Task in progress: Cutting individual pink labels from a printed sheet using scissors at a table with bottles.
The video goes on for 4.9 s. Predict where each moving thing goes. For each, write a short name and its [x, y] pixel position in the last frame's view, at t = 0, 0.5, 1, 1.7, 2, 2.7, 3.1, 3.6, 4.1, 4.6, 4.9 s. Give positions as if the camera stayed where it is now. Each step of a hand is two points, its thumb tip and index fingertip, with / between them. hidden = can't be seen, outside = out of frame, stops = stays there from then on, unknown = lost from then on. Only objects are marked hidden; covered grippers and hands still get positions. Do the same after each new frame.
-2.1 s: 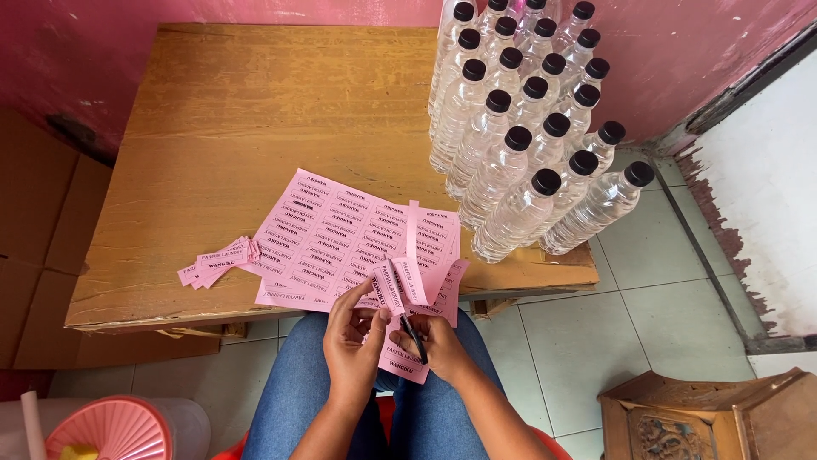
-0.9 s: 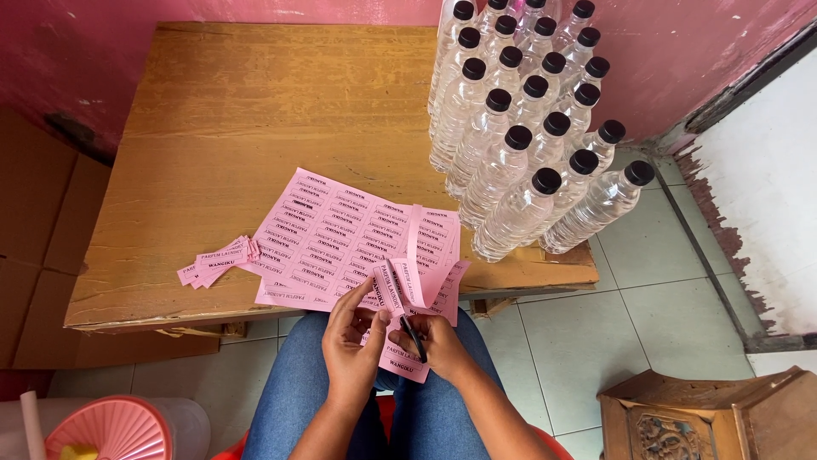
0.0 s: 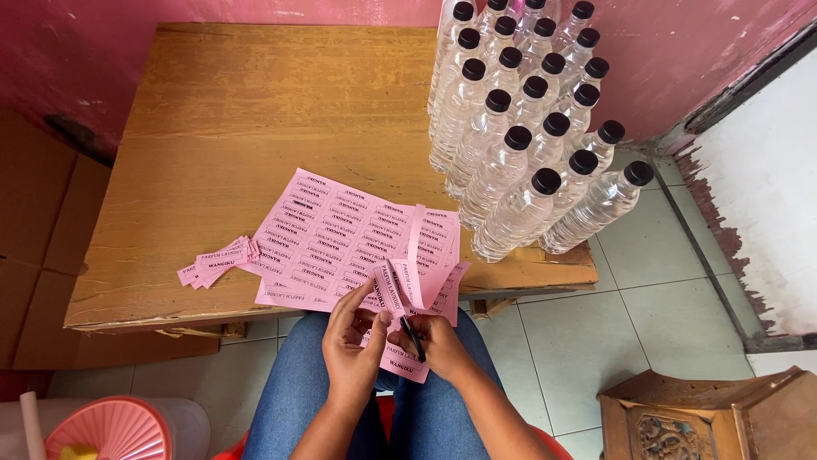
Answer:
small pink label: [386, 291] [386, 291] [386, 292] [387, 292] [386, 292] [385, 293] [384, 292] [384, 293] [383, 293] [332, 276] [236, 260]
small pink label: [407, 282] [407, 282] [407, 283] [407, 283] [407, 282] [404, 268] [403, 269] [403, 266] [405, 258] [353, 233] [353, 233]
left hand: [384, 312]/[373, 284] [384, 312]/[373, 284] [384, 315]/[374, 286] [384, 314]/[372, 282] [384, 313]/[372, 282] [382, 313]/[372, 282] [379, 314]/[370, 284] [380, 314]/[370, 284] [379, 314]/[369, 284] [339, 300]/[318, 275] [257, 280]/[227, 263]

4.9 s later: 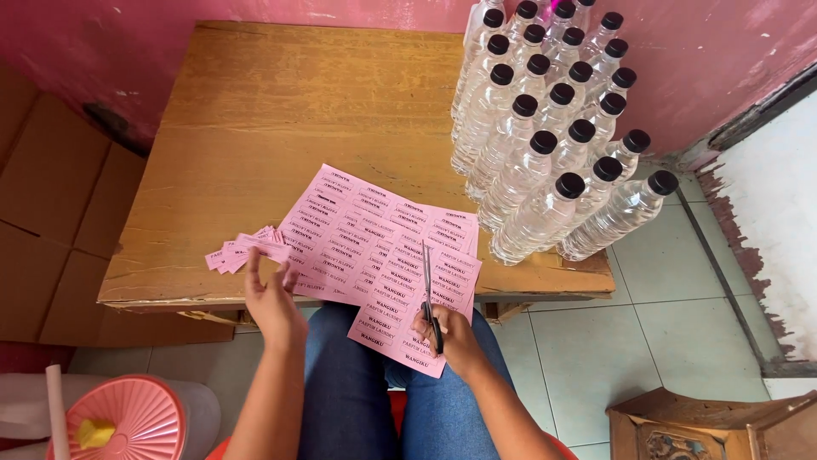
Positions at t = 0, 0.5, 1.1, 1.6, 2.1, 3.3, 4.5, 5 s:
black-handled scissors: [429, 304] [427, 305] [430, 310] [437, 299] [476, 288] [510, 292] [421, 311] [418, 306]
partly cut pink label sheet: [415, 298] [415, 298] [415, 298] [415, 298] [423, 306] [448, 320] [447, 298] [447, 298]
small pink label: [375, 230] [375, 230] hidden hidden [382, 291] [357, 277] [387, 277] [387, 281]
left hand: [282, 268]/[254, 251] [273, 266]/[243, 250] [373, 237]/[382, 217] [387, 243]/[383, 227] [393, 311]/[391, 288] [359, 277]/[353, 278] [383, 277]/[383, 281] [387, 281]/[385, 282]
right hand: [414, 322]/[418, 331] [414, 322]/[418, 328] [410, 327]/[417, 326] [416, 318]/[426, 315] [461, 306]/[478, 312] [488, 311]/[496, 315] [411, 325]/[416, 341] [406, 322]/[412, 334]

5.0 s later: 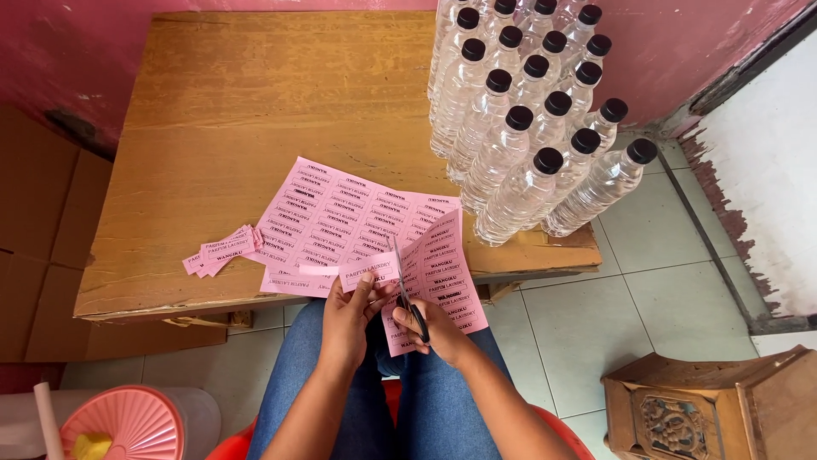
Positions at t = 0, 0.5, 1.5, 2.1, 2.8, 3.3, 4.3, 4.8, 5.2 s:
left hand: [369, 271]/[368, 273] [350, 279]/[350, 277] [348, 283]/[339, 277] stops

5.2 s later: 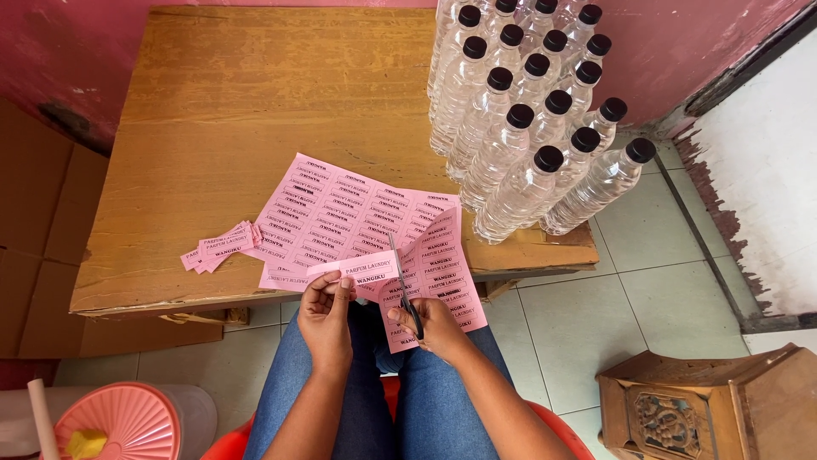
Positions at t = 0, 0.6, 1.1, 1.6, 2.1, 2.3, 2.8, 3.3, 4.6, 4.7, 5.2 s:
small pink label: [370, 268] [368, 268] [369, 269] [374, 265] [371, 268] [366, 264] [377, 247] stops
left hand: [346, 279]/[338, 272] [348, 280]/[334, 268] [356, 284]/[326, 266] [360, 291]/[349, 282] [373, 275]/[359, 272] [365, 264]/[358, 263] [376, 247]/[367, 238] stops

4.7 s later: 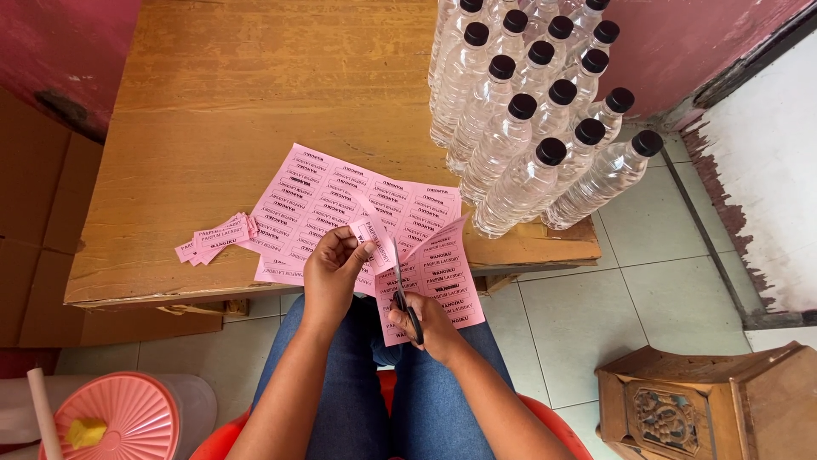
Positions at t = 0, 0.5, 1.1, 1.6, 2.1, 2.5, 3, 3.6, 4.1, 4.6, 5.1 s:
left hand: [372, 244]/[362, 232] [377, 246]/[368, 232] [375, 252]/[362, 239] [380, 267]/[360, 231] [377, 273]/[355, 237] [373, 278]/[349, 243] [366, 277]/[332, 240] [360, 279]/[331, 240] [359, 280]/[331, 242] stops
right hand: [385, 309]/[396, 321] [385, 310]/[397, 323] [386, 312]/[401, 326] [386, 312]/[406, 326] [380, 314]/[403, 327] [379, 318]/[397, 329] [377, 320]/[395, 333] stops

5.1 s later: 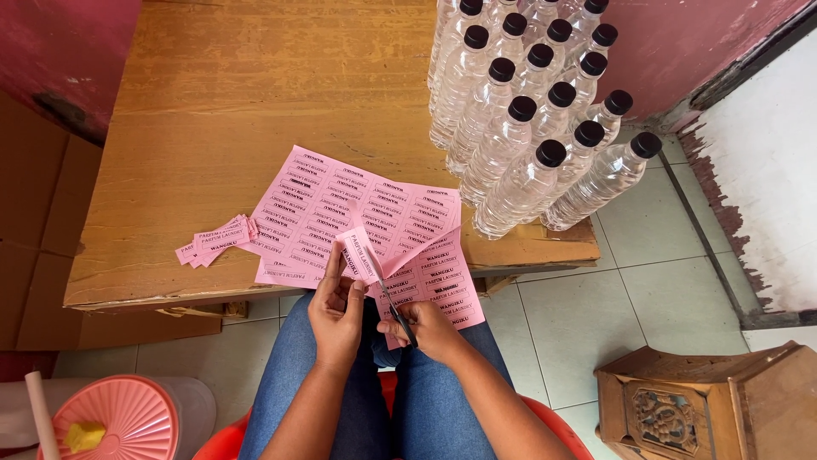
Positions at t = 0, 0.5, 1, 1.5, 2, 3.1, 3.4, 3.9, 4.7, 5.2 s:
small pink label: [359, 256] [359, 255] [359, 257] [359, 257] [359, 257] [360, 258] [360, 257] [365, 256] [382, 270] [382, 270]
left hand: [358, 285]/[332, 249] [358, 283]/[332, 246] [358, 286]/[333, 252] [358, 284]/[332, 249] [358, 285]/[333, 250] [358, 286]/[333, 252] [358, 285]/[333, 251] [363, 283]/[340, 246] [382, 295]/[372, 255] [385, 296]/[371, 257]

